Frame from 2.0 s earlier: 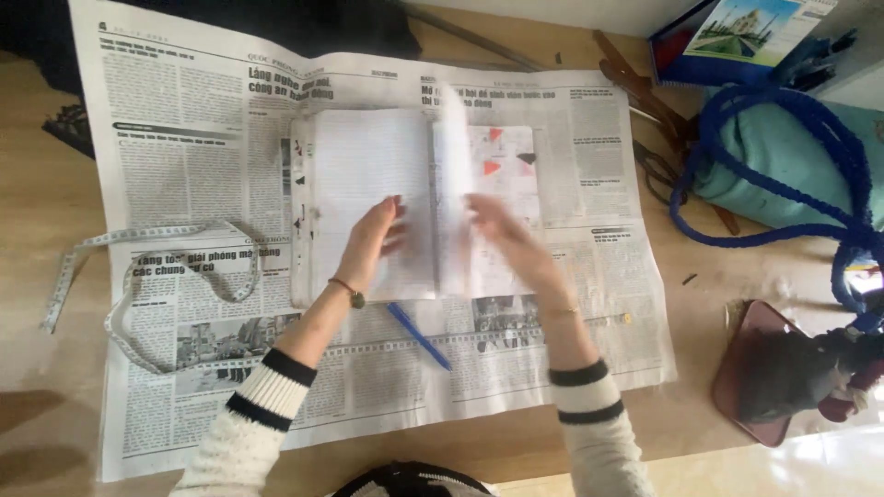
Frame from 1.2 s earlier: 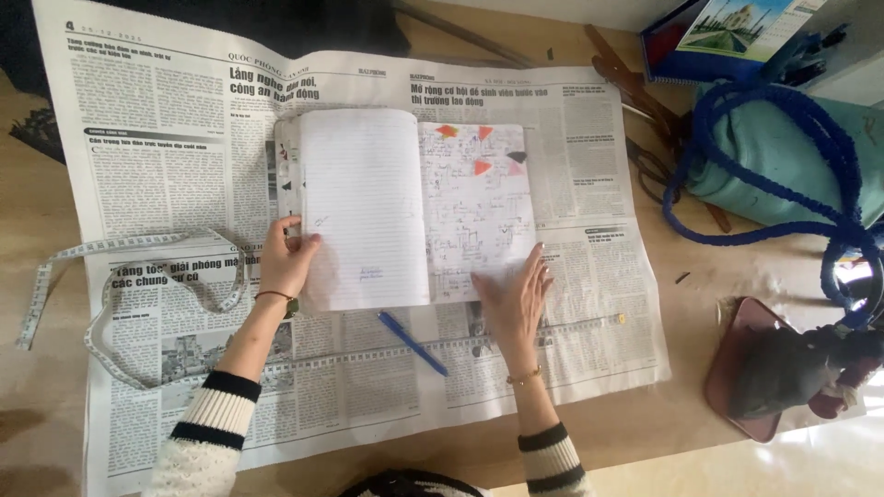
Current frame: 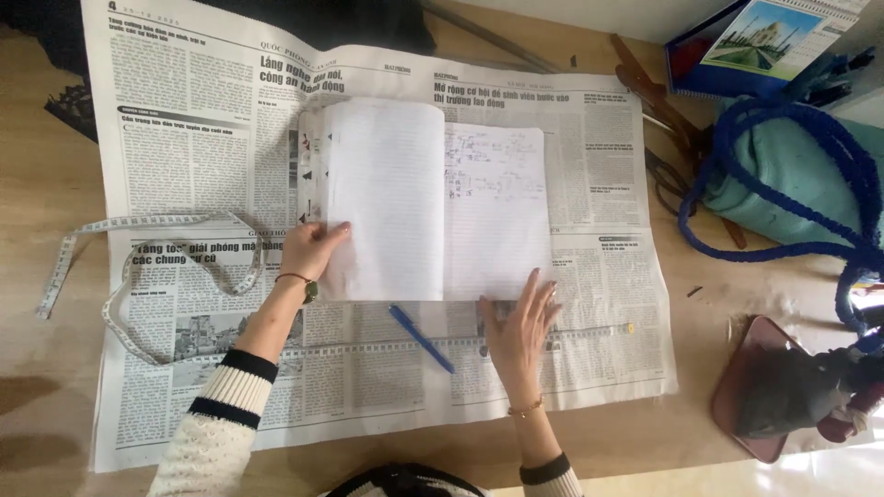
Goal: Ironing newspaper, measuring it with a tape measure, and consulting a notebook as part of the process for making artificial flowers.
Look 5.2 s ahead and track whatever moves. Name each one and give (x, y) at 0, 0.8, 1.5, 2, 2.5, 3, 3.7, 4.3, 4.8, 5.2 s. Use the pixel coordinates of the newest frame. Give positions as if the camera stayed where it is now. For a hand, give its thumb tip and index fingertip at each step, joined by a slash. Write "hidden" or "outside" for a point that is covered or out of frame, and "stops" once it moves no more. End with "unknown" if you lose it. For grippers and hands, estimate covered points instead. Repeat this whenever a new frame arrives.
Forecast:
left hand: (352, 231)/(336, 249) (341, 235)/(332, 248) (346, 235)/(330, 249) (348, 229)/(337, 246) (459, 209)/(452, 227) (433, 233)/(436, 240) (423, 233)/(390, 217) (435, 216)/(446, 239) (393, 240)/(388, 241) (348, 231)/(345, 235)
right hand: (481, 297)/(537, 266) (523, 291)/(555, 274) (526, 287)/(542, 293) (410, 284)/(413, 283) (573, 300)/(603, 297) (441, 294)/(485, 255) (505, 273)/(545, 248) (445, 272)/(463, 244) (521, 272)/(572, 250) (543, 273)/(552, 262)

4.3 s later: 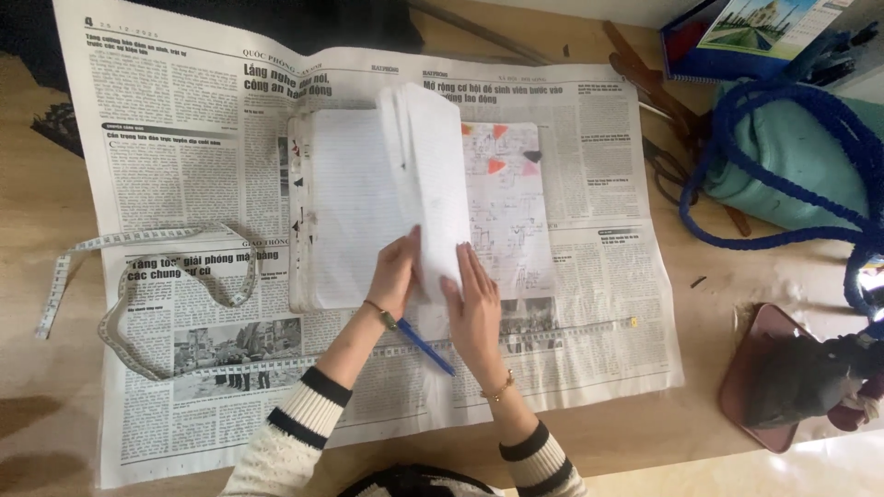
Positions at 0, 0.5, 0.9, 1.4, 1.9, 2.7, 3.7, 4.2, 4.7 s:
left hand: (426, 220)/(439, 243) (387, 243)/(384, 245) (340, 238)/(338, 242) (355, 237)/(345, 243) (367, 218)/(375, 235) (438, 237)/(435, 252) (412, 248)/(417, 255) (413, 253)/(408, 255) (409, 254)/(398, 256)
right hand: (439, 276)/(457, 247) (518, 271)/(570, 247) (540, 271)/(549, 259) (420, 285)/(410, 276) (514, 277)/(524, 284) (496, 264)/(507, 254) (431, 273)/(437, 244) (454, 272)/(463, 252) (426, 291)/(454, 244)

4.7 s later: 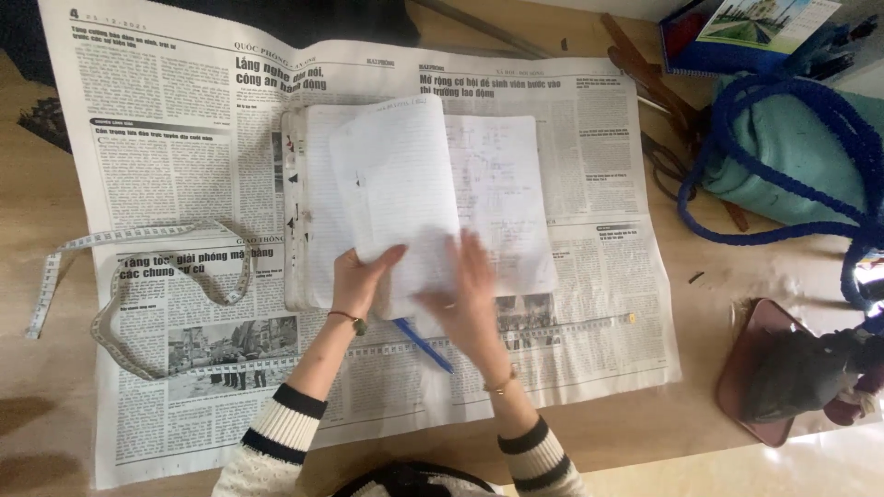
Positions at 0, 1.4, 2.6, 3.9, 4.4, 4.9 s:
left hand: (405, 251)/(395, 253) (384, 235)/(390, 250) (386, 237)/(391, 254) (407, 301)/(395, 273) unknown
right hand: (423, 288)/(450, 241) (403, 276)/(422, 237) (417, 267)/(421, 239) (438, 261)/(435, 240) (437, 262)/(433, 242) (444, 260)/(441, 240)

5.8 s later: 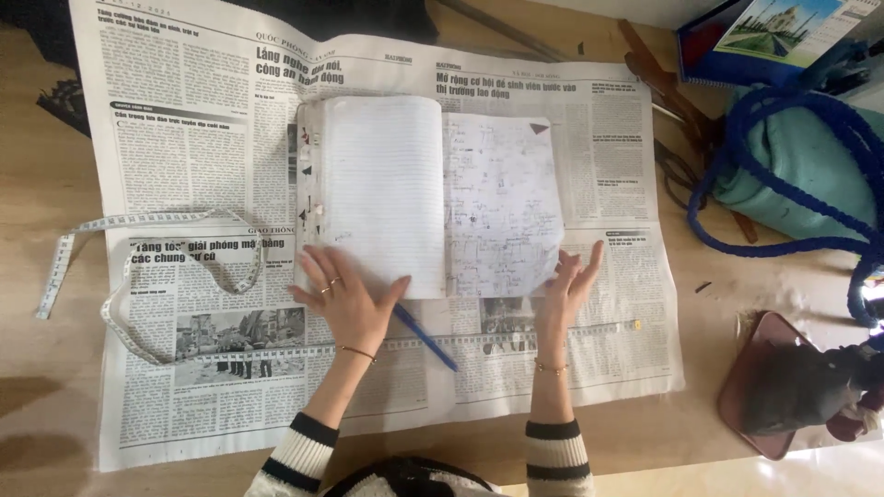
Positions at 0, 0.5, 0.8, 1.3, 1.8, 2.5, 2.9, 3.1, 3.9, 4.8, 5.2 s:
thick lined notebook with fabric swatches: (438, 200) (438, 199) (436, 200) (437, 201) (439, 193) (438, 183) (380, 172) (294, 160) (18, 135) outside outside
left hand: (410, 280)/(332, 250) (394, 282)/(323, 252) (379, 277)/(307, 245) (349, 251)/(298, 237) (271, 251)/(316, 249) (375, 296)/(381, 291) (299, 312)/(303, 299) (220, 317)/(219, 294) outside outside (139, 314)/(87, 295)
right hand: (574, 257)/(600, 244) (561, 268)/(585, 250) (557, 268)/(577, 254) (540, 259)/(564, 253) (545, 239)/(559, 242) (541, 280)/(560, 250) (491, 293)/(506, 262) (385, 283)/(402, 240) (76, 197)/(116, 150) (39, 180)/(87, 154) (30, 233)/(98, 189)

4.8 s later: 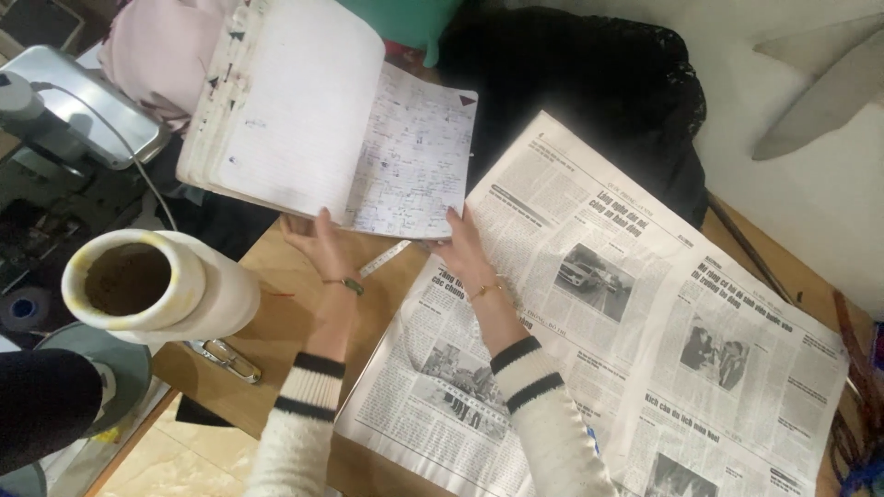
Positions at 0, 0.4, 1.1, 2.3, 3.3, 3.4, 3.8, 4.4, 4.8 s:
left hand: (329, 208)/(281, 215) (432, 319)/(405, 283) (479, 395)/(480, 347) (543, 456)/(559, 412) (502, 426)/(507, 395) (507, 430)/(513, 400) (572, 477)/(583, 440) (458, 409)/(447, 367) (428, 263)/(417, 244)
right hand: (445, 200)/(460, 192) (448, 241)/(476, 227) outside/(679, 487) (630, 476)/(646, 454) outside outside (598, 474)/(599, 449) (602, 472)/(601, 455) (597, 448)/(600, 429)

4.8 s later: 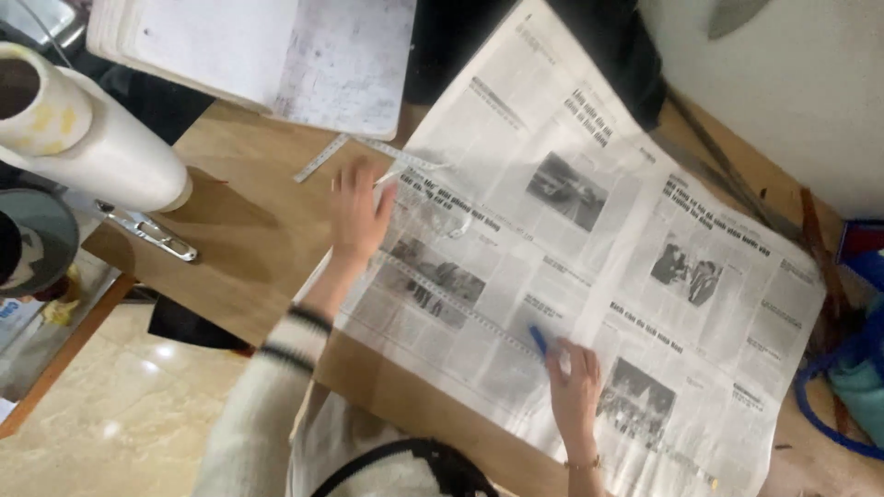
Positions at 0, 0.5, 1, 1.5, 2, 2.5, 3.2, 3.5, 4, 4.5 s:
thick lined notebook with fabric swatches: (274, 50) (285, 12) (283, 9) (278, 5) (273, 1) (272, 7) (274, 7) (277, 6) (278, 10) (274, 24)
left hand: (391, 172)/(380, 151) (404, 103)/(387, 97) (362, 93)/(361, 102) (246, 58)/(238, 57) (268, 79)/(290, 76) (286, 80)/(289, 85) (278, 86)/(291, 70) (200, 47)/(215, 24) (175, 36)/(187, 19) (180, 54)/(192, 33)
right hand: (552, 355)/(557, 339) (439, 269)/(444, 254) (392, 109)/(412, 103) (386, 128)/(407, 108) (334, 115)/(341, 84) (310, 113)/(318, 85) (377, 125)/(399, 100) (378, 130)/(402, 116) (387, 132)/(399, 131) (397, 138)/(405, 150)

